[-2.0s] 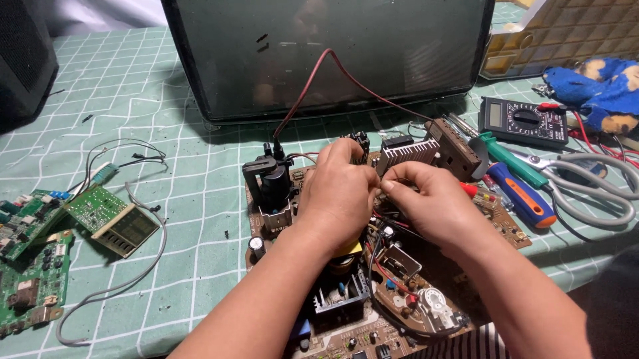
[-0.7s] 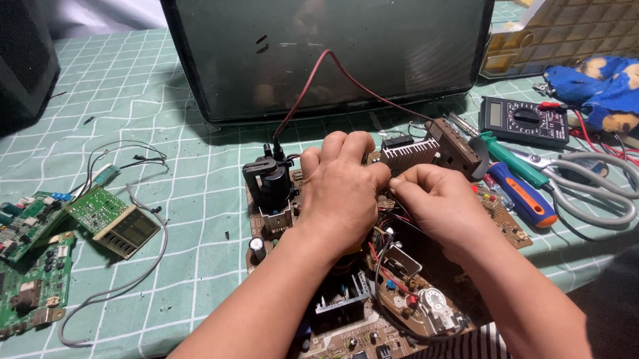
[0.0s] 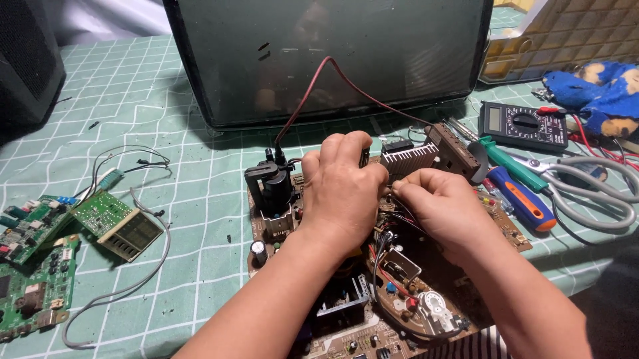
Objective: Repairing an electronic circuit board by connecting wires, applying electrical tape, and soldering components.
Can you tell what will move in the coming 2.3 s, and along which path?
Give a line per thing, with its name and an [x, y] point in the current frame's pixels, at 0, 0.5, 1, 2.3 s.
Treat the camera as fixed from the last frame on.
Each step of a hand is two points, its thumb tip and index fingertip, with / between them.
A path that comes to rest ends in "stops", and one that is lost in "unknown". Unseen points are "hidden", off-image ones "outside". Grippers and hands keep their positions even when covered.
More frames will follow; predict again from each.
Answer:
left hand: [386, 190]/[374, 186] [396, 185]/[382, 185] [390, 178]/[386, 187] [375, 175]/[372, 171]
right hand: [397, 189]/[393, 195] [398, 193]/[393, 195] [403, 194]/[398, 195] [531, 153]/[529, 151]

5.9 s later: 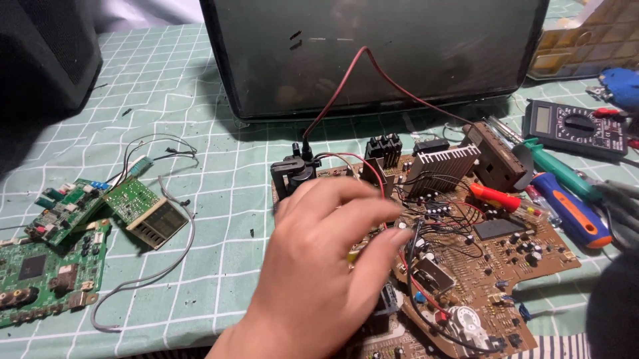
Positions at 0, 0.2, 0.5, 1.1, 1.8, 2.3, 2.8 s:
roll of black electrical tape: hidden [598, 121] [537, 135] [452, 176] [464, 187] [462, 190] [453, 211]
left hand: [400, 237]/[398, 222] [464, 192]/[461, 184] [532, 184]/[509, 150] [479, 203]/[464, 193] [488, 227]/[476, 214] [489, 227]/[473, 211] [479, 249]/[451, 248]

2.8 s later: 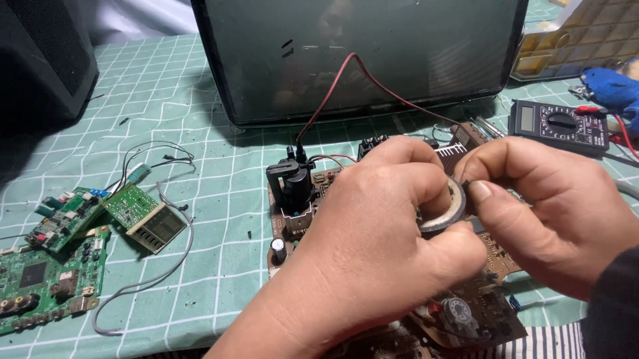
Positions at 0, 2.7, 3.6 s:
roll of black electrical tape: [437, 204] [389, 166] [417, 185]
gray-handled scissors: [621, 183] [636, 118] [549, 219]
left hand: [457, 237]/[433, 238] [416, 186]/[429, 112] [451, 212]/[463, 127]
right hand: [483, 196]/[463, 194] [578, 178]/[600, 187] [556, 255]/[513, 232]

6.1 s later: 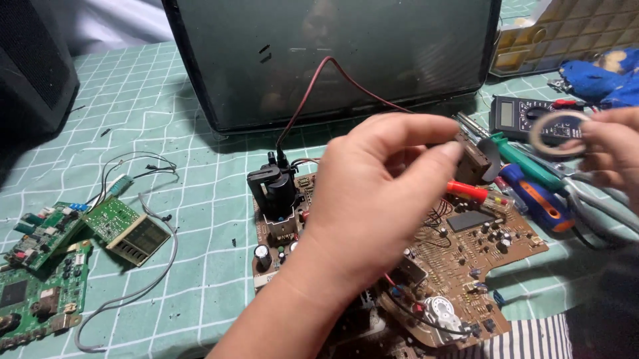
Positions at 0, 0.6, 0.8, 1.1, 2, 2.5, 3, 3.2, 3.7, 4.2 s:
roll of black electrical tape: [561, 135] [572, 148] [577, 155] [587, 166] stops
small piece of black tape: [454, 143] [432, 147] [433, 148] [428, 162] [515, 166] [525, 167] [476, 173] [462, 184] [468, 187] [438, 176]
thin black wire: hidden hidden hidden hidden [407, 175] [407, 175] [407, 175] [402, 176] [389, 179] [405, 171]
left hand: [450, 160]/[456, 134] [418, 162]/[435, 142] [421, 165]/[416, 145] [415, 179]/[405, 161] [390, 169]/[393, 168] [374, 179]/[380, 203] [384, 174]/[393, 181] [414, 175]/[415, 186] [386, 206]/[382, 222] [395, 184]/[385, 187]
right hand: [594, 129]/[592, 118] [572, 117]/[569, 108] [485, 160]/[468, 140] [451, 186]/[443, 167] [524, 178]/[522, 168] [534, 177]/[533, 172] [485, 184]/[485, 182] [475, 193]/[471, 191] [479, 199]/[478, 193] [447, 183]/[441, 179]

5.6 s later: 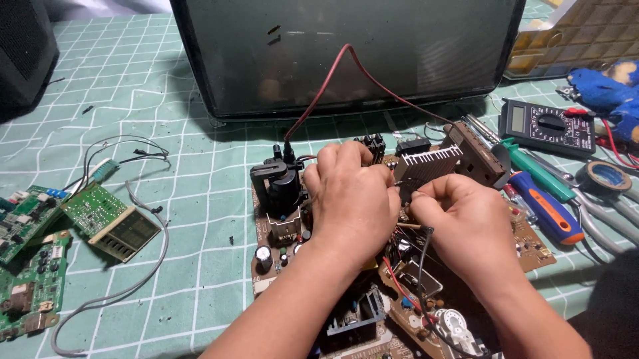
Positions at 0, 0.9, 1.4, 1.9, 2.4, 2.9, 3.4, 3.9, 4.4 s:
right hand: [422, 205]/[421, 208] [420, 201]/[417, 201] [417, 199]/[412, 196] stops

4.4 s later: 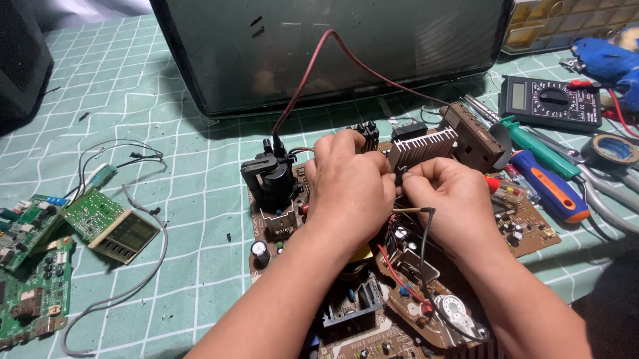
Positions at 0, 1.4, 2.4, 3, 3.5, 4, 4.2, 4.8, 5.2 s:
right hand: [410, 186]/[405, 184] [416, 183]/[411, 185] [411, 190]/[401, 189] [405, 184]/[394, 181] [405, 182]/[393, 174] [402, 184]/[396, 180] [402, 183]/[395, 178] [405, 176]/[398, 170] [402, 179]/[391, 171]

